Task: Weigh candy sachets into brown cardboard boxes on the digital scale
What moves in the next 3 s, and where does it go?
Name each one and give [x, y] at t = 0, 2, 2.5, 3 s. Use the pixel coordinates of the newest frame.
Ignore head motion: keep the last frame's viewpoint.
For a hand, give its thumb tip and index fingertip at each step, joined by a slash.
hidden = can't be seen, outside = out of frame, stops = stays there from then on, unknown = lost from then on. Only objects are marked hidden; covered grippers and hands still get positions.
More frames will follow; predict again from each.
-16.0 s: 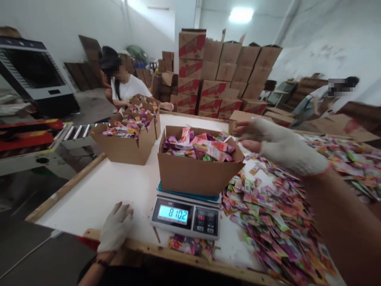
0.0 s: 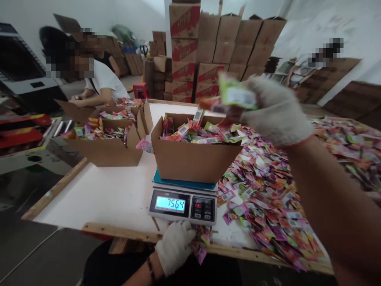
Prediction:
right hand: [231, 117]/[219, 95] [255, 149]/[256, 125] [240, 139]/[239, 140] [230, 124]/[228, 119]

